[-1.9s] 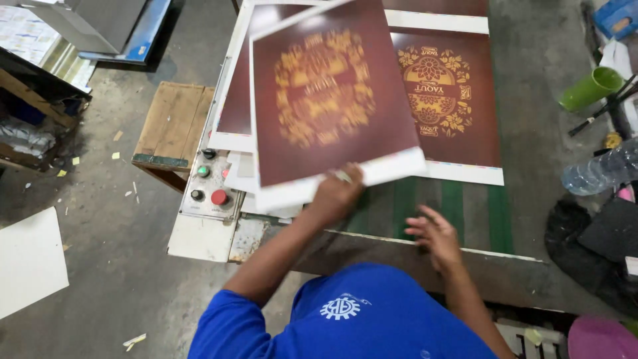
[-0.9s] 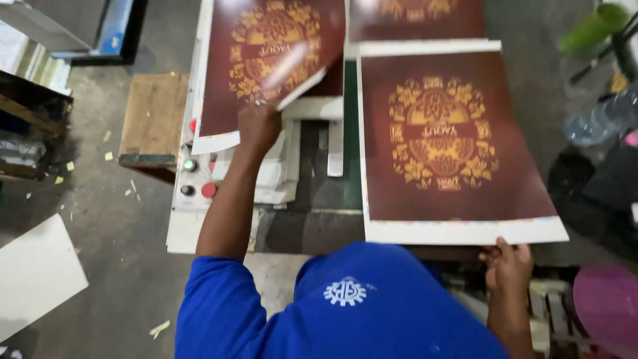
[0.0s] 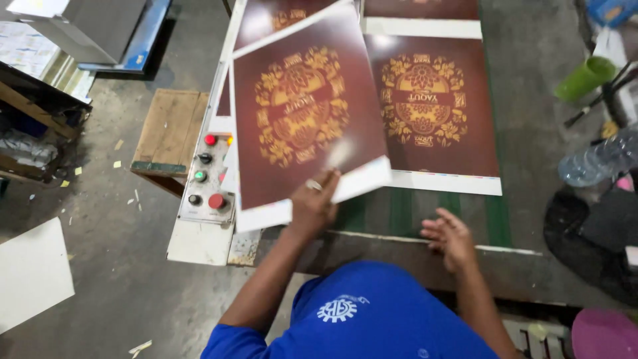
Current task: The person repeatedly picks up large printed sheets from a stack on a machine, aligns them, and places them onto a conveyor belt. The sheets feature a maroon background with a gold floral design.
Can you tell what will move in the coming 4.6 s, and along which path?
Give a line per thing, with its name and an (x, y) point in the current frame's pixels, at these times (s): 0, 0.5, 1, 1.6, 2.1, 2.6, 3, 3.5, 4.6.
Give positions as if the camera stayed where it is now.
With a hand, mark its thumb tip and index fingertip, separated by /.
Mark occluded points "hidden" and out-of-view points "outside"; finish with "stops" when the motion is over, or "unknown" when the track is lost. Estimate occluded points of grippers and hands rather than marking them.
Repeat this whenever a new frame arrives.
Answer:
maroon sheet with gold floral print: (301, 107) (366, 141) (429, 158) (419, 140) (413, 53) (413, 53) (413, 53) hidden hidden
maroon sheet with gold floral print: (274, 20) (274, 20) (274, 20) (301, 84) (320, 147) (386, 156) (426, 154) (423, 141) (447, 89)
maroon sheet with gold floral print: hidden hidden hidden hidden (283, 60) (283, 60) (283, 56) (288, 63) (359, 125)
left hand: (330, 197)/(337, 172) (337, 146)/(339, 155) (303, 131)/(297, 118) (307, 141)/(305, 144) (365, 220)/(363, 210) (329, 143)/(329, 134) (313, 134)/(303, 113) (291, 99)/(288, 104) (387, 227)/(389, 205)
right hand: (441, 219)/(440, 210) (438, 225)/(441, 214) (492, 254)/(499, 247) (464, 232)/(467, 228) (411, 233)/(409, 219) (460, 246)/(464, 238) (483, 258)/(486, 254) (477, 247)/(480, 241) (404, 221)/(396, 218)

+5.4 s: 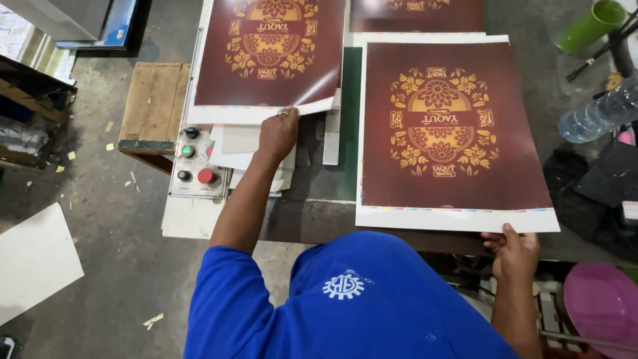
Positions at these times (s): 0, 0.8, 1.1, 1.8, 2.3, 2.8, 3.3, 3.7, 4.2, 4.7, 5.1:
maroon sheet with gold floral print: (442, 122) (446, 94) (438, 68) outside outside outside hidden hidden hidden hidden hidden
maroon sheet with gold floral print: (271, 37) (308, 47) (330, 34) outside (402, 65) (434, 87) (435, 17) outside outside outside hidden
maroon sheet with gold floral print: hidden hidden hidden (278, 14) (278, 14) (278, 14) (286, 17) (324, 45) (367, 77) (410, 86) (420, 84)
left hand: (292, 118)/(293, 111) (316, 138)/(315, 135) (319, 142)/(320, 138) (353, 142)/(355, 130) (347, 133)/(342, 124) (297, 113)/(288, 94) (290, 96)/(290, 98) (335, 147)/(332, 137) (383, 162)/(384, 153) (334, 125)/(317, 104) (331, 126)/(316, 102)
right hand: (507, 224)/(510, 216) (500, 191)/(499, 187) (486, 160)/(486, 157) (433, 116)/(429, 108) (447, 166)/(449, 157) (497, 197)/(506, 189) (471, 117)/(472, 112) (431, 131)/(427, 131) (427, 166)/(423, 163) (474, 184)/(478, 175) (485, 188)/(489, 179)

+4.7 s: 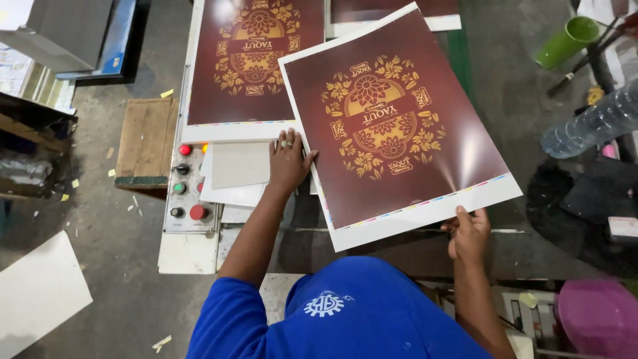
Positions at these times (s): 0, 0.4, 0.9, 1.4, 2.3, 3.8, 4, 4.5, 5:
maroon sheet with gold floral print: (382, 118) (392, 116) (400, 106) (416, 30) outside hidden hidden hidden hidden
maroon sheet with gold floral print: (257, 48) (257, 48) (257, 48) outside outside outside outside outside hidden
maroon sheet with gold floral print: hidden hidden hidden hidden (215, 32) (263, 21) (262, 24) (340, 35) (415, 54)
maroon sheet with gold floral print: hidden hidden hidden hidden hidden hidden (306, 85) (306, 85) (248, 56)
left hand: (315, 152)/(297, 131) (312, 153)/(296, 129) (297, 145)/(275, 120) (287, 136)/(278, 130) (349, 125)/(345, 106) (279, 102)/(274, 105) (266, 88)/(260, 90) (372, 145)/(367, 120) (302, 158)/(278, 117)
right hand: (459, 206)/(462, 197) (470, 209)/(474, 200) (470, 199)/(475, 191) (464, 117)/(468, 107) (372, 125)/(364, 117) (428, 71)/(435, 69) (407, 121)/(406, 115) (397, 131)/(393, 125) (478, 140)/(477, 135)

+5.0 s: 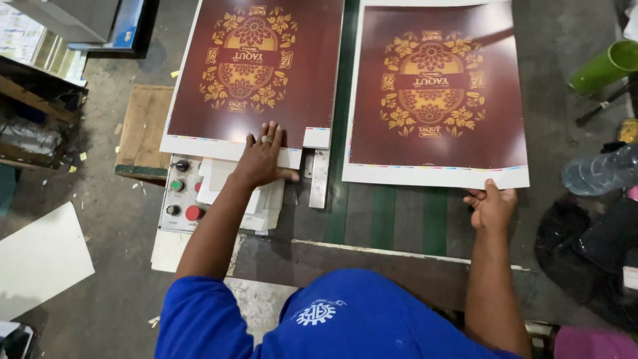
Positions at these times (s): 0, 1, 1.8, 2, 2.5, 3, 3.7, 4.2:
maroon sheet with gold floral print: (432, 85) outside hidden hidden hidden hidden hidden hidden
maroon sheet with gold floral print: (249, 62) (296, 86) (345, 105) (408, 95) (424, 41) outside outside hidden
maroon sheet with gold floral print: hidden (221, 95) (221, 95) (221, 95) (266, 6) outside (404, 94) (437, 67)
left hand: (298, 172)/(278, 125) (354, 181)/(350, 165) (319, 150)/(317, 140) (302, 155)/(293, 119) (294, 143)/(290, 124) (273, 124)/(274, 120) (321, 151)/(315, 130) (305, 141)/(298, 125)
right hand: (490, 178)/(491, 171) (383, 179)/(381, 155) (444, 189)/(448, 178) (495, 196)/(502, 183) (499, 132)/(504, 123) (477, 97)/(503, 97) (466, 190)/(469, 183) (485, 165)/(488, 157)

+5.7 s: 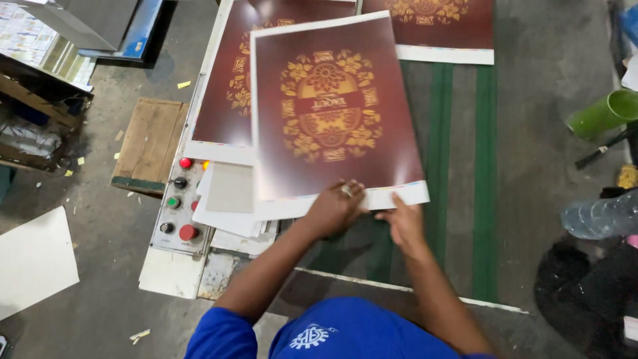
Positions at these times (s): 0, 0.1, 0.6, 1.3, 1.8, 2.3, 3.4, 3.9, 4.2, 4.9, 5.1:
maroon sheet with gold floral print: (331, 105) (351, 114) (427, 111) (438, 74) (438, 74) (438, 74) hidden hidden hidden hidden hidden
maroon sheet with gold floral print: (233, 75) (233, 75) (233, 75) (283, 91) (359, 157) (425, 177) (439, 117) (423, 13) outside outside hidden
maroon sheet with gold floral print: hidden hidden hidden hidden (247, 140) (247, 140) (287, 100) (276, 59) (250, 25) (370, 68) (420, 72)
left hand: (362, 208)/(362, 191) (342, 194)/(340, 183) (298, 171)/(297, 154) (298, 169)/(300, 166) (345, 215)/(341, 202) (311, 187)/(305, 167) (298, 169)/(297, 169) (291, 179)/(297, 168) (283, 171)/(287, 158) (352, 175)/(350, 153) (320, 173)/(301, 136)
right hand: (394, 194)/(393, 185) (423, 199)/(425, 189) (486, 201)/(490, 196) (429, 190)/(432, 180) (426, 242)/(422, 235) (477, 268)/(474, 263) (479, 207)/(476, 201) (469, 82)/(465, 81) (471, 37)/(460, 43) (442, 171)/(446, 164) (483, 163)/(486, 159)

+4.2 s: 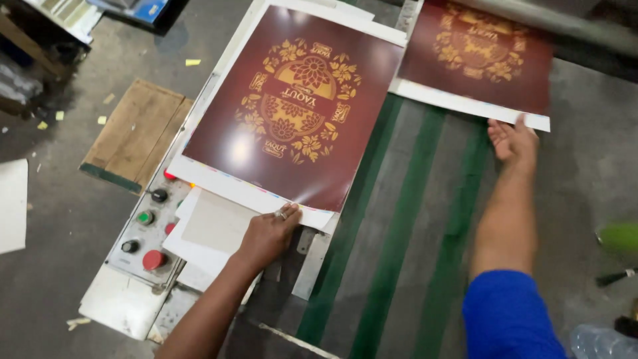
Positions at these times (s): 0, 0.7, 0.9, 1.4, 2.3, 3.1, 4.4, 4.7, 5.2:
maroon sheet with gold floral print: (480, 45) (501, 80) hidden hidden hidden hidden hidden hidden hidden
maroon sheet with gold floral print: (302, 100) (425, 168) (467, 159) (482, 98) (522, 106) hidden hidden hidden hidden
maroon sheet with gold floral print: hidden (306, 115) (306, 115) (317, 116) (434, 181) (481, 146) (508, 131) hidden hidden
maroon sheet with gold floral print: hidden hidden hidden hidden (309, 118) (318, 129) (457, 221) (463, 214) (472, 187)
left hand: (287, 222)/(295, 208) (363, 250)/(367, 226) (328, 232)/(317, 187) (305, 228)/(311, 205) (341, 243)/(338, 205) (295, 232)/(299, 224) (360, 259)/(343, 225) (353, 256)/(336, 223) (335, 243)/(327, 215)
right hand: (519, 117)/(505, 119) (456, 259)/(461, 251) (501, 261)/(504, 255) (517, 182)/(516, 180) (466, 287)/(472, 276) (504, 235)/(497, 232) (503, 341)/(504, 333) (509, 336)/(510, 330) (515, 301)/(519, 292)

